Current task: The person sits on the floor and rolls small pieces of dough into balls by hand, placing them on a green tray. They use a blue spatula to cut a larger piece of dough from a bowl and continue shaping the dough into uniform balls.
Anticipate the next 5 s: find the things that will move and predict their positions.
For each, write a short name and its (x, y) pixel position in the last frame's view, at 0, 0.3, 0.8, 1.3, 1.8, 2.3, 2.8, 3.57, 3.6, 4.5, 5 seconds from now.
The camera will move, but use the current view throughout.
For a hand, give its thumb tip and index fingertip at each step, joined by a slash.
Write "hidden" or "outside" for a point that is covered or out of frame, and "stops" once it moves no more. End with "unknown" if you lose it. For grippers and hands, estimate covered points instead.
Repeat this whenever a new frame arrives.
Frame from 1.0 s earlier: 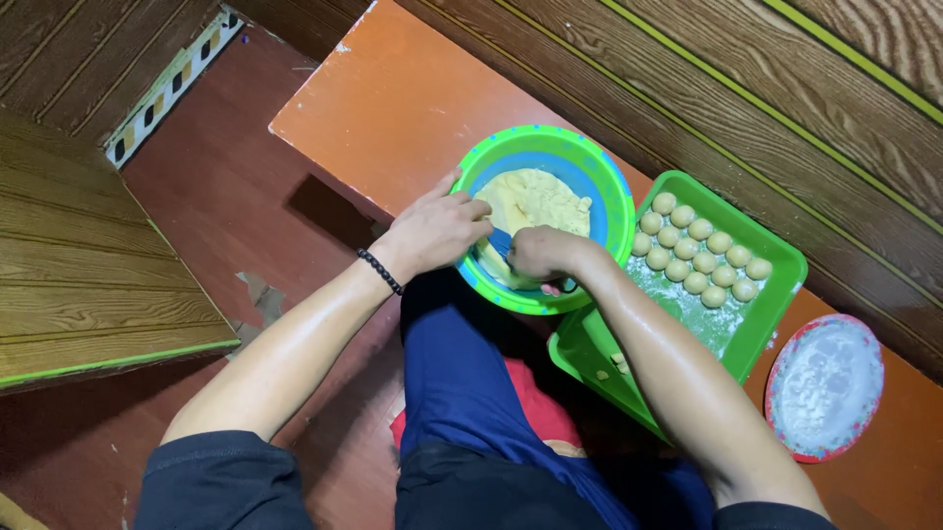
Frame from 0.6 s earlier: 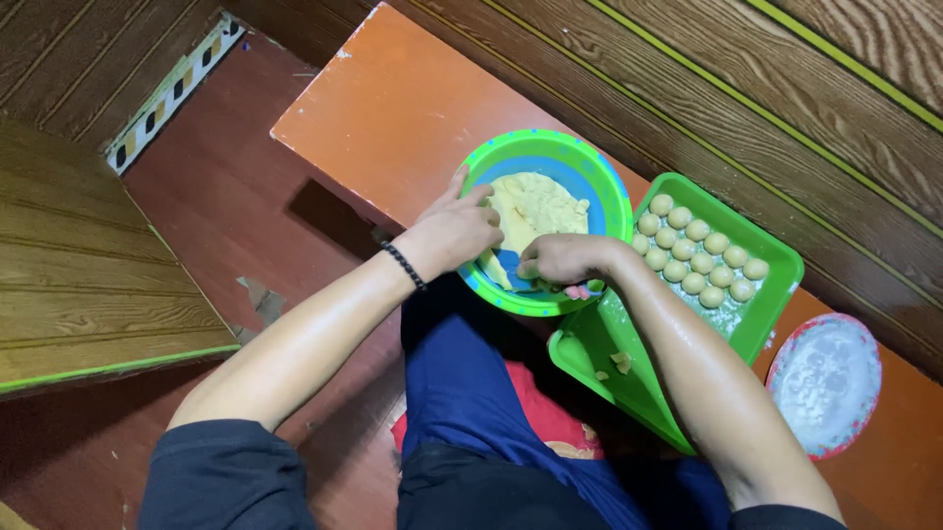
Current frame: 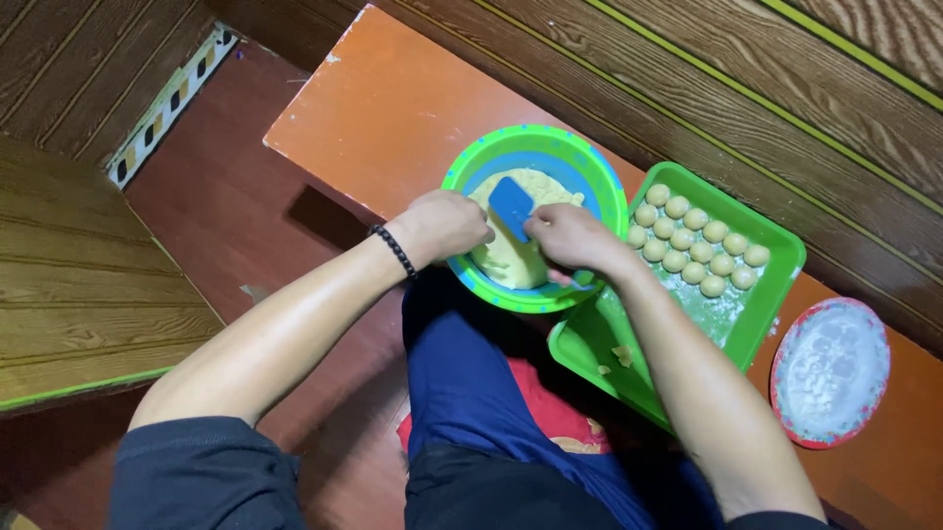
blue spatula: (525, 225) (498, 216) (492, 213) (491, 248) (513, 272) (557, 230) stops
cut strip of yellow dough: hidden hidden hidden hidden hidden hidden hidden (649, 284) (658, 300) (673, 361) (692, 362)
left hand: (469, 223)/(467, 243) (469, 223)/(463, 233) (462, 225)/(461, 237) (455, 226)/(457, 234) (469, 229)/(466, 231) (491, 264)/(493, 270) (500, 286)/(495, 290) (648, 315)/(691, 294) (638, 311)/(680, 292) (410, 227)/(414, 194) (649, 377)/(677, 331)
right hand: (529, 224)/(533, 249) (506, 215)/(506, 237) (496, 214)/(499, 236) (496, 266)/(507, 280) (537, 278)/(543, 282) (500, 223)/(494, 228) (471, 219)/(476, 250) (664, 220)/(596, 228) (668, 242)/(608, 239) (697, 382)/(698, 352) (681, 376)/(683, 346)

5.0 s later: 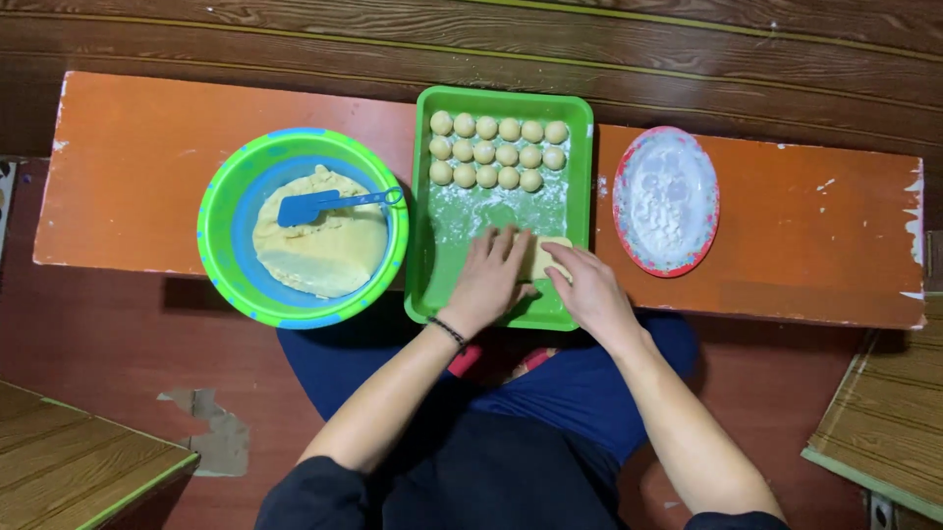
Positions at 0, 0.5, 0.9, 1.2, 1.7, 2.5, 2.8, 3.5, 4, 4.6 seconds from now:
blue spatula: (337, 203) (337, 203) (337, 203) (337, 203) (337, 203) (337, 203) (337, 203) (576, 240) (544, 268) (555, 268)
cut strip of yellow dough: (536, 258) (524, 266) (523, 270) (518, 265) (530, 257) (532, 253) (471, 259) (517, 253) (518, 245) (509, 248)
left hand: (531, 288)/(532, 235) (504, 279)/(510, 249) (501, 289)/(510, 255) (508, 271)/(505, 253) (519, 267)/(534, 241) (519, 261)/(518, 248) (530, 263)/(530, 258) (523, 263)/(519, 247) (520, 261)/(514, 247) (519, 252)/(518, 239)
right hand: (551, 274)/(542, 246) (532, 281)/(532, 252) (538, 277)/(535, 265) (542, 274)/(538, 256) (550, 270)/(550, 257) (553, 262)/(549, 248) (485, 224)/(479, 197) (575, 254)/(577, 241) (541, 277)/(550, 287) (558, 273)/(555, 266)

